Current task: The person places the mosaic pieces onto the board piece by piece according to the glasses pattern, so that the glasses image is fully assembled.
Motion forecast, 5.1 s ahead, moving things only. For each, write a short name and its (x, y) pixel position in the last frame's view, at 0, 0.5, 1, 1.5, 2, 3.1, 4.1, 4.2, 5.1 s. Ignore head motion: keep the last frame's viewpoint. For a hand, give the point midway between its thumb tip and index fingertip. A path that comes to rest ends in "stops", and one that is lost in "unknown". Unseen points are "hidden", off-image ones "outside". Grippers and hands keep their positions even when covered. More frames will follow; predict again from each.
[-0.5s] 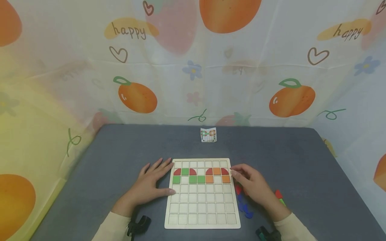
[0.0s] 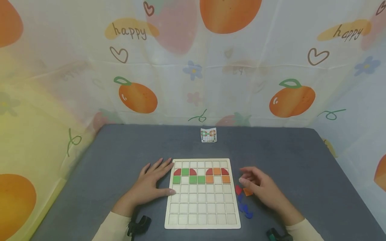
red quarter-circle tile: (238, 190) (238, 189) (239, 185) (239, 179) (218, 185) (175, 188) stops
right hand: (235, 174) (232, 187) (233, 184) (230, 178) (213, 185) (172, 186) (173, 187) (173, 187) (201, 178)

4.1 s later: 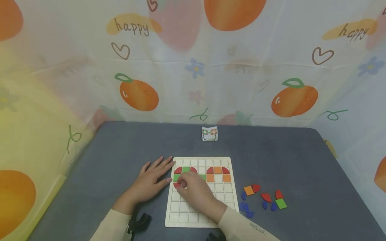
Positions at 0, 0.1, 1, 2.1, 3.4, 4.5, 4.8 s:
green square tile: (281, 204) (281, 204) (281, 204) (281, 204) (284, 195) (290, 189) (287, 186)
right hand: (174, 186) (174, 186) (202, 177) (264, 168) (272, 191) (281, 189) (279, 185)

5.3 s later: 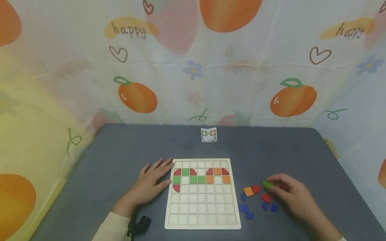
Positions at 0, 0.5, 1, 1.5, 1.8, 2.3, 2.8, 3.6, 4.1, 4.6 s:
green square tile: (268, 185) (243, 187) (219, 191) (194, 193) (187, 189) stops
right hand: (263, 183) (239, 186) (215, 190) (190, 190) (183, 186) (181, 185) (180, 185) (195, 172) (224, 166) (251, 164)

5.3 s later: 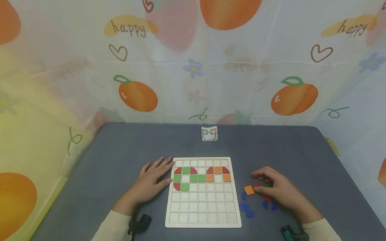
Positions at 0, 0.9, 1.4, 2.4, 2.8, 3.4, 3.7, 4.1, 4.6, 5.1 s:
red quarter-circle tile: (256, 187) (257, 180) (248, 177) (215, 183) (201, 186) (192, 186) stops
right hand: (247, 180) (248, 181) (241, 177) (211, 183) (196, 187) (188, 185) (189, 182) (189, 178) (200, 170) (221, 166)

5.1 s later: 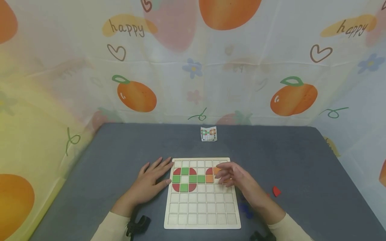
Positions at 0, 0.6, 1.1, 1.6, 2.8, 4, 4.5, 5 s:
red quarter-circle tile: (266, 197) (266, 197) (266, 197) (266, 198) (262, 190) (245, 184) (217, 187) (209, 188)
right hand: (221, 166) (248, 165) (265, 166) (258, 184) (255, 190) (240, 183) (215, 186) (205, 186)

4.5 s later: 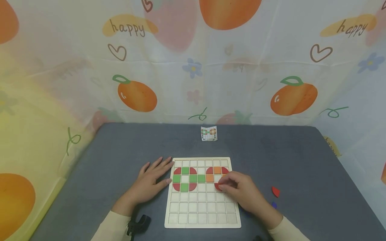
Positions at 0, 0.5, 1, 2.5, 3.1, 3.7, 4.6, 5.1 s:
red quarter-circle tile: (218, 187) (209, 187) stops
orange square tile: (248, 190) (248, 190) (248, 190) (248, 190) (248, 188) (249, 184) (229, 187) (222, 186)
right hand: (215, 186) (206, 185) (207, 185) (249, 166) (239, 184) (239, 181) (225, 184) (218, 184)

